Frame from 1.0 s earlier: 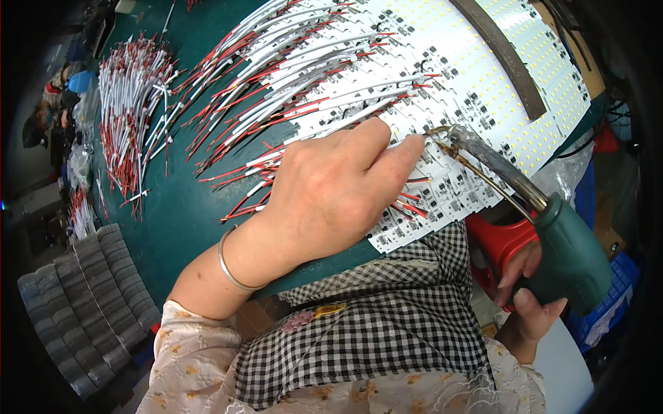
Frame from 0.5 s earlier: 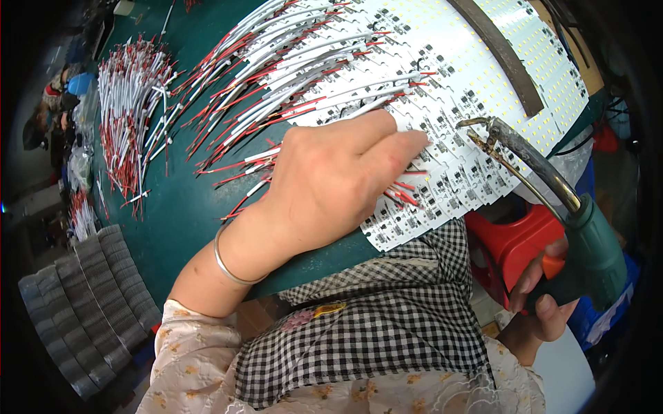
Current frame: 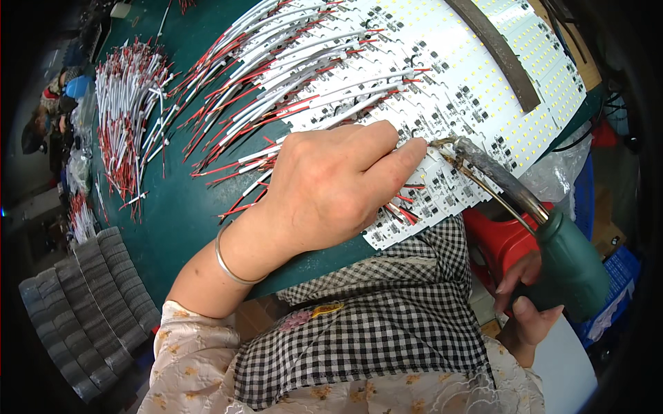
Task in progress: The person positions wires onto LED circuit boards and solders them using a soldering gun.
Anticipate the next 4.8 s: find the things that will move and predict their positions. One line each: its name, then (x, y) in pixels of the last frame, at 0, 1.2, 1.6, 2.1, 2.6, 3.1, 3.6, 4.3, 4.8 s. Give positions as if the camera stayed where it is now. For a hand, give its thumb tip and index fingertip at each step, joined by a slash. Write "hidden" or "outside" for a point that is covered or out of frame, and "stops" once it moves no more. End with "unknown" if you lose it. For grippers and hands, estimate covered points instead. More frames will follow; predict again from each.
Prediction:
green soldering gun: (560, 236) (570, 235) (588, 225) (597, 220) (595, 218) (586, 212) (569, 215) (567, 212) (580, 211)
small bunch of red and white wires: (261, 168) (264, 169) (264, 167) (243, 169) (275, 157) (268, 164) stops
left hand: (387, 181)/(420, 143) (389, 180)/(421, 146) (384, 180)/(420, 147) (379, 156)/(409, 122) (382, 139)/(430, 98) (366, 143)/(430, 110) (374, 158)/(424, 131) (395, 158)/(421, 132) (376, 156)/(430, 129)
right hand: (519, 300)/(530, 260) (527, 302)/(538, 249) (546, 302)/(556, 235) (556, 298)/(561, 231) (554, 297)/(557, 232) (546, 296)/(550, 226) (531, 293)/(542, 230) (526, 290)/(538, 232) (536, 288)/(545, 230)

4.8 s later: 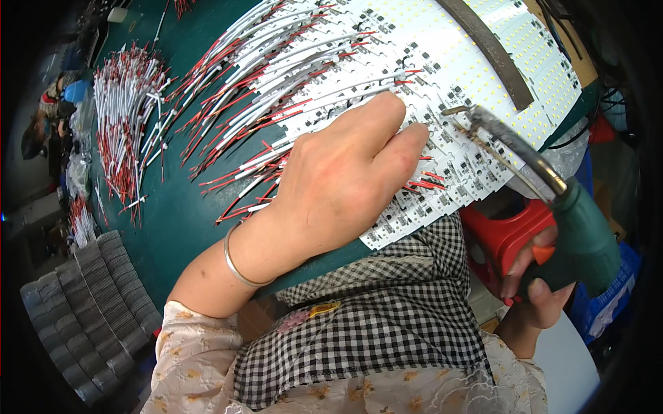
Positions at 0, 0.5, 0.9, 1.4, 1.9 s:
green soldering gun: (575, 207) (568, 214) (574, 234) (561, 231) (561, 241)
left hand: (370, 157)/(422, 129) (365, 155)/(419, 134) (369, 150)/(427, 137) (368, 160)/(430, 137) (401, 166)/(419, 143)
right hand: (532, 285)/(540, 227) (530, 289)/(534, 235) (535, 298)/(543, 252) (524, 294)/(532, 254) (516, 297)/(530, 249)

